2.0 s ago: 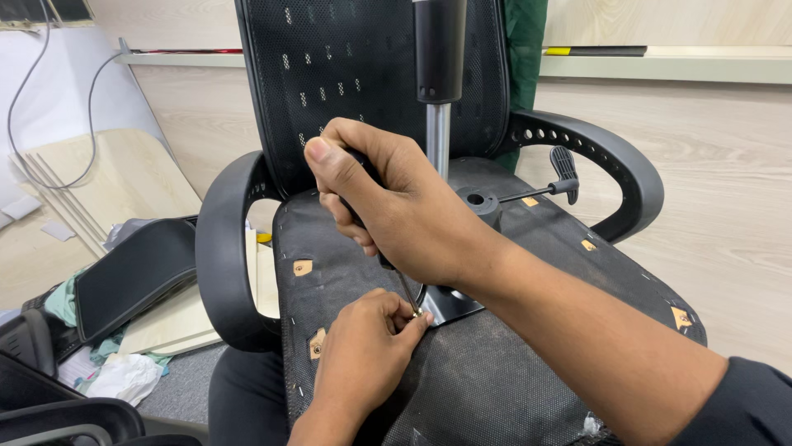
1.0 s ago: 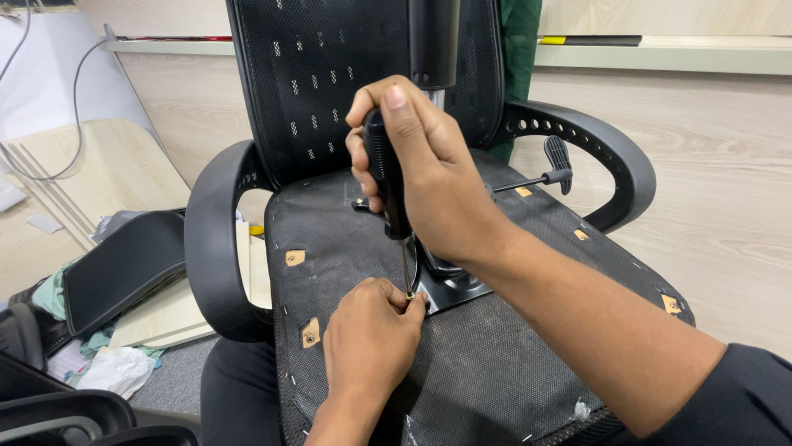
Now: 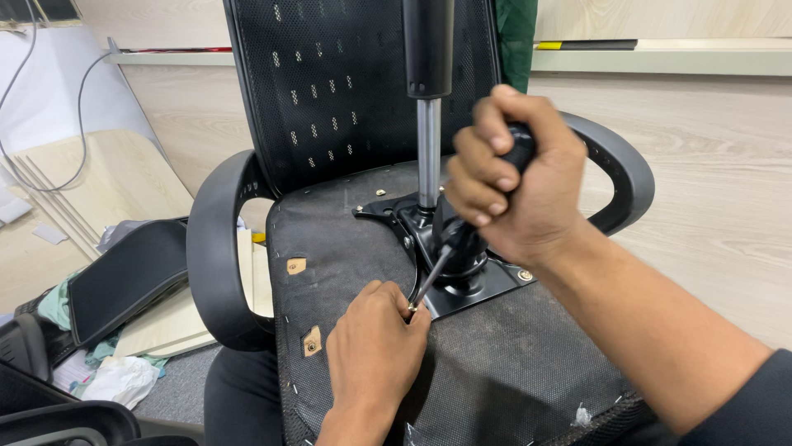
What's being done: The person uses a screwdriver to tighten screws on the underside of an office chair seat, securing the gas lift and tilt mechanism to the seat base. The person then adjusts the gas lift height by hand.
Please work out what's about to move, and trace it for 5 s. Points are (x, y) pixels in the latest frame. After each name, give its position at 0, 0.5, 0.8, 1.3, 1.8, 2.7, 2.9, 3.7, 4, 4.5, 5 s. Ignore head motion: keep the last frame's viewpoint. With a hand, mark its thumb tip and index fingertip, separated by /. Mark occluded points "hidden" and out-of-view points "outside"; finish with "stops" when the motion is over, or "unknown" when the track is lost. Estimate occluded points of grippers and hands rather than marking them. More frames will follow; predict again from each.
black-handled screwdriver: (460, 232) (562, 259) (550, 253) (538, 259) (565, 262) (593, 208) (589, 197) (565, 195) (562, 194) stops
brass-coloured screw: (411, 310) (404, 301) (401, 305) (429, 301) (460, 296) hidden hidden hidden hidden hidden hidden
left hand: (422, 309)/(399, 325) (417, 295)/(395, 311) (419, 290)/(397, 328) (462, 284)/(449, 323) (481, 295)/(474, 301) (516, 285)/(521, 279) (521, 283)/(514, 260) (520, 286)/(518, 275) (515, 285)/(516, 276) (517, 278)/(515, 263) (517, 281)/(516, 272)
right hand: (507, 89)/(510, 147) (613, 182)/(599, 196) (582, 196)/(569, 195) (555, 204)/(556, 198) (590, 211)/(603, 205) (603, 162)/(654, 113) (600, 151)/(658, 94) (566, 149)/(591, 100) (542, 143)/(576, 130) (547, 133)/(576, 123) (545, 141)/(574, 129)

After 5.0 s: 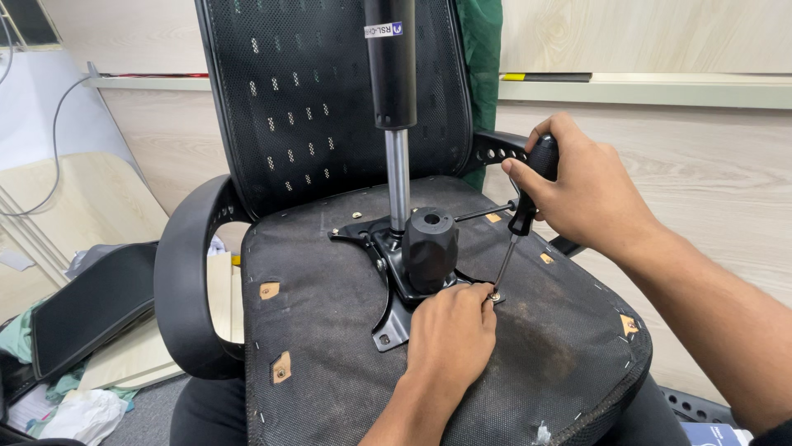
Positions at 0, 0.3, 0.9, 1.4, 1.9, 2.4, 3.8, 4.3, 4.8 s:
black-handled screwdriver: (522, 218) (525, 220) (523, 223) (521, 223) (511, 224) (512, 224) (494, 223) (482, 224) (492, 220)
right hand: (509, 168)/(535, 157) (506, 173)/(530, 175) (505, 173)/(520, 182) (496, 166)/(520, 169) (484, 182)/(497, 161) (482, 176)/(501, 164) (471, 184)/(484, 137) (464, 188)/(461, 137) (482, 169)/(476, 140)

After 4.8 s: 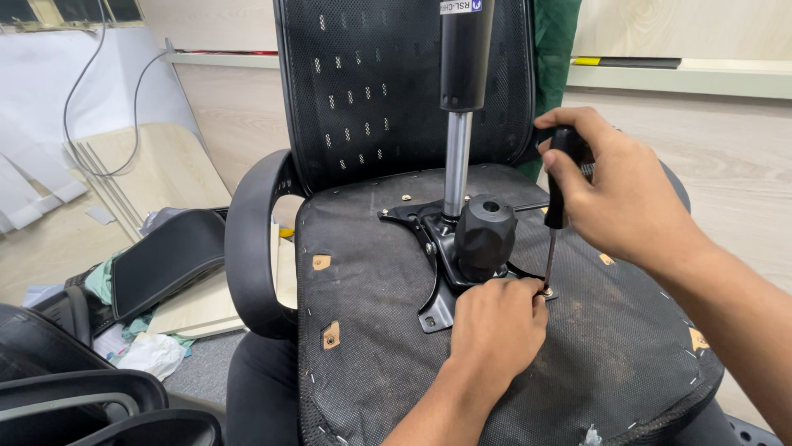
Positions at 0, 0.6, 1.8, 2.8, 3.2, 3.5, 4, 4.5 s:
black-handled screwdriver: (556, 213) (570, 215) (586, 220) (586, 220) (589, 221) (582, 222) (559, 226) (571, 218)
right hand: (550, 158)/(546, 128) (583, 148)/(571, 133) (591, 163)/(585, 135) (606, 134)/(581, 138) (599, 151)/(612, 170) (586, 149)/(581, 133) (551, 157)/(539, 139) (570, 151)/(568, 144)

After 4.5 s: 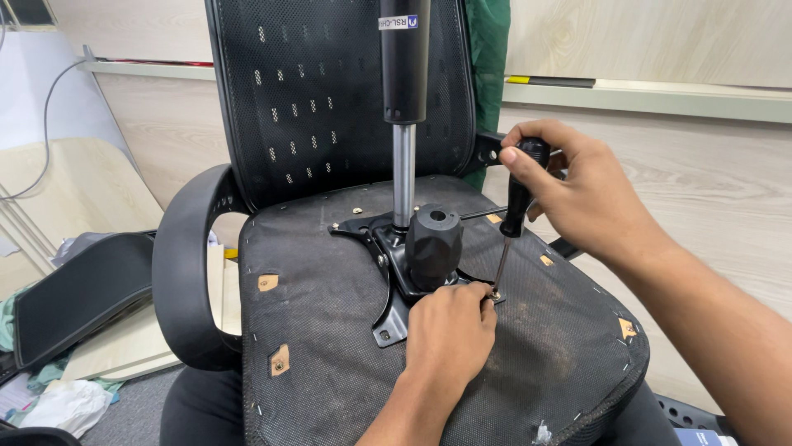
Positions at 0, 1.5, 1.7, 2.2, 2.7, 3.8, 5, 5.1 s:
black-handled screwdriver: (514, 222) (531, 222) (533, 222) (530, 222) (526, 223) (515, 228) (513, 220) (513, 220)
right hand: (509, 159)/(507, 153) (534, 160)/(525, 135) (530, 165)/(543, 152) (537, 152)/(520, 149) (520, 147)/(529, 167) (503, 173)/(500, 172) (500, 165)/(517, 165) (496, 162)/(510, 164)

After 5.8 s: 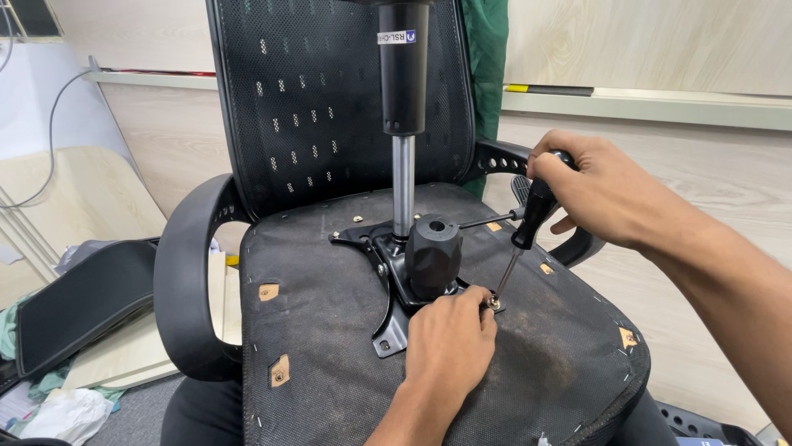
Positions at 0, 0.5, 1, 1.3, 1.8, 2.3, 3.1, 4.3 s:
right hand: (532, 159)/(529, 176) (526, 182)/(531, 165) (512, 177)/(524, 172) (518, 184)/(523, 146) (512, 164)/(499, 160) (544, 160)/(528, 165) (513, 178)/(539, 139) (507, 178)/(503, 150)

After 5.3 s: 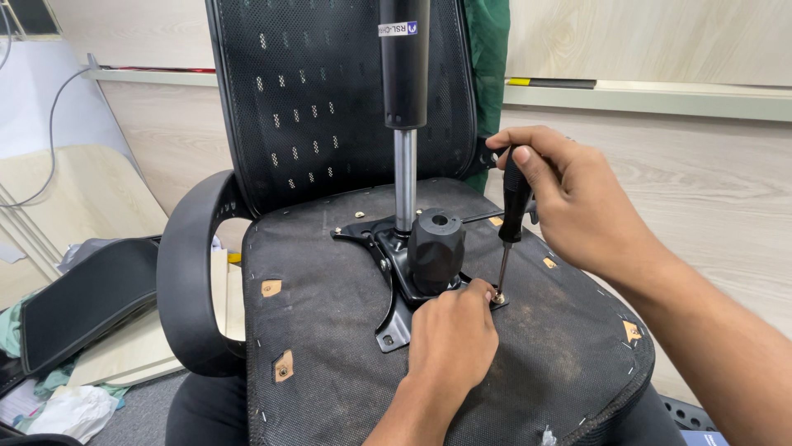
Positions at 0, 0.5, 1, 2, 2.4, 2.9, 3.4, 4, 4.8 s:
left hand: (485, 297)/(485, 298) (488, 317)/(483, 298) (462, 319)/(467, 298) (328, 263)/(339, 235) (340, 266)/(327, 232) (430, 261)/(433, 272) (510, 321)/(484, 261) (496, 296)/(498, 268) (498, 293)/(493, 277)
right hand: (520, 156)/(495, 149) (513, 157)/(507, 149) (504, 162)/(506, 150) (502, 162)/(503, 151) (507, 155)/(505, 149) (527, 146)/(502, 135) (536, 131)/(511, 132) (520, 151)/(503, 135) (504, 162)/(498, 124)

